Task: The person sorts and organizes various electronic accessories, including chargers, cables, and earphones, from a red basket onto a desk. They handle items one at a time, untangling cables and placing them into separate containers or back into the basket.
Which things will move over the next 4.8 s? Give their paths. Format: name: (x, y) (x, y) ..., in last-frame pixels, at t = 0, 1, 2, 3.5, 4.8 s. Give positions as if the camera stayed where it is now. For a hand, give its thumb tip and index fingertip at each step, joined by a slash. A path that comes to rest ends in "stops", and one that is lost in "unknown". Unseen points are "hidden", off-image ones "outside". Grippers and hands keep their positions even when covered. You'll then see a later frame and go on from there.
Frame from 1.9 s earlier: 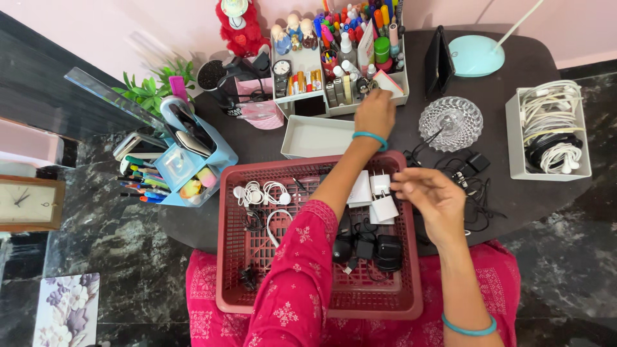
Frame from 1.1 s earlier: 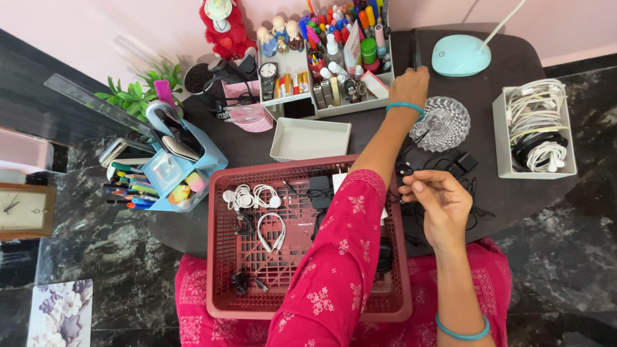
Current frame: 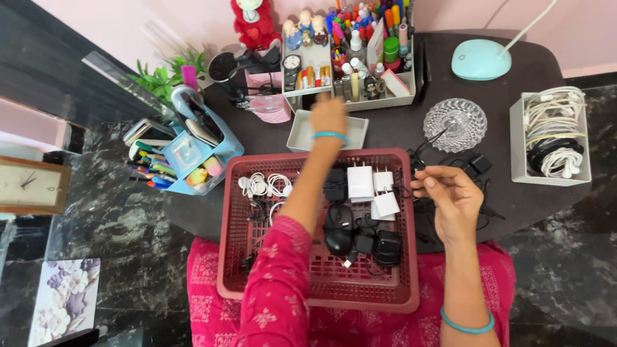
empty light grey drawer: (330, 132) (332, 131) (348, 180) (301, 139) (302, 142)
left hand: (337, 105)/(337, 107) (299, 130)/(296, 125) (321, 163)/(287, 135) (309, 149)/(299, 157) (316, 157)/(295, 154)
right hand: (429, 180)/(430, 170) (424, 181)/(425, 170) (389, 194)/(381, 170) (365, 195)/(365, 171) (359, 180)/(372, 152)

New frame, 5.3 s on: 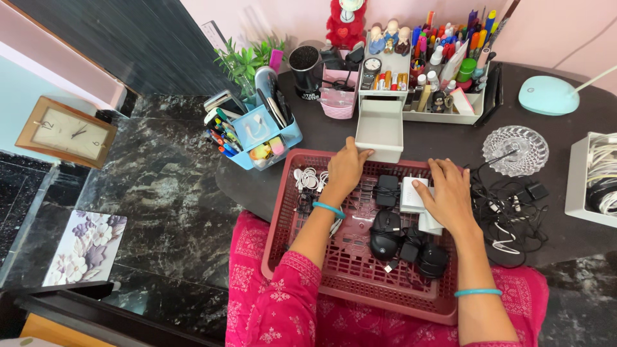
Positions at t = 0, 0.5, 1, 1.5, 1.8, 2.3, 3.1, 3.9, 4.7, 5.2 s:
empty light grey drawer: (380, 128) (379, 124) (384, 121) (382, 117) (381, 108) (384, 99) stops
grey tray of coiled cables: (596, 177) (596, 177) (596, 177) (596, 177) (596, 177) (596, 177) (596, 177) (605, 167) (557, 133) (403, 124)
left hand: (372, 150)/(353, 147) (368, 150)/(359, 147) (373, 148)/(366, 146) (367, 141)/(364, 137) (368, 129)/(362, 125) (372, 99)/(358, 96) (393, 190)/(384, 181) (377, 220)/(371, 206) (371, 217)/(369, 206) (344, 211)/(341, 202)
right hand: (416, 183)/(431, 162) (414, 187)/(431, 163) (415, 187)/(431, 165) (416, 188)/(431, 166) (415, 188)/(431, 165) (414, 189)/(432, 164) (425, 182)/(430, 168) (569, 186)/outside (548, 170)/(600, 114) (420, 148)/(415, 95)

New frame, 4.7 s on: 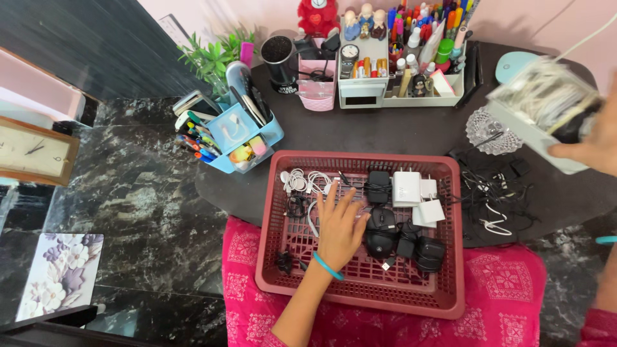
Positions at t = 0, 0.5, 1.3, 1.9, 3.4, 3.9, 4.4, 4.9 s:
grey tray of coiled cables: (545, 111) (389, 114) (374, 120) stops
black charger with cord: (519, 168) (519, 168) (519, 168) (519, 168) outside outside outside outside
tangled black and white cables: (492, 193) (492, 193) (492, 193) (492, 193) (492, 193) (492, 193) (492, 193) (465, 209)
left hand: (366, 216)/(362, 205) (338, 213)/(333, 203) (337, 217)/(332, 206) (385, 298)/(371, 263) (386, 287)/(366, 250) outside/(330, 240) outside/(268, 327) outside
right hand: (537, 148)/(586, 88) (408, 138)/(399, 82) (389, 142)/(389, 91) (442, 230)/(469, 203) (602, 122)/outside (410, 318)/(398, 315) outside (407, 258)/(403, 243)

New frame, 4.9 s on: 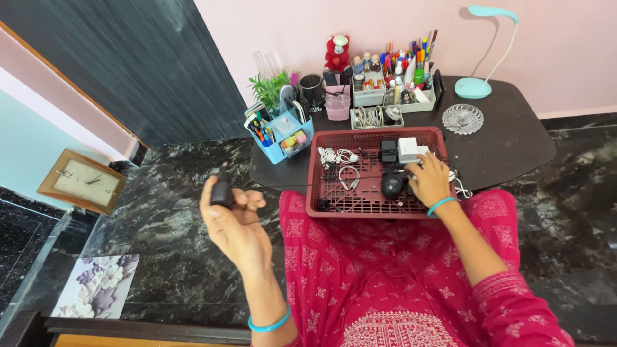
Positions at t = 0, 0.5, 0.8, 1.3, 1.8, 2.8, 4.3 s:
black charger with cord: (222, 192) (101, 251) (280, 176) (372, 131) (371, 128) (197, 154) (365, 196)
tangled black and white cables: (447, 175) (451, 166) (433, 157) (422, 152) (426, 133) (471, 113) (468, 121)
left hand: (210, 208)/(213, 179) (94, 268)/(79, 243) (293, 174)/(269, 165) (380, 131)/(377, 126) (380, 133)/(378, 124) (194, 154)/(201, 164) (366, 206)/(359, 194)
right hand: (412, 179)/(408, 167) (451, 144)/(452, 139) (427, 130)/(429, 124) (406, 120)/(405, 106) (418, 92)/(415, 83) (493, 76)/(488, 69) (483, 90)/(478, 79)

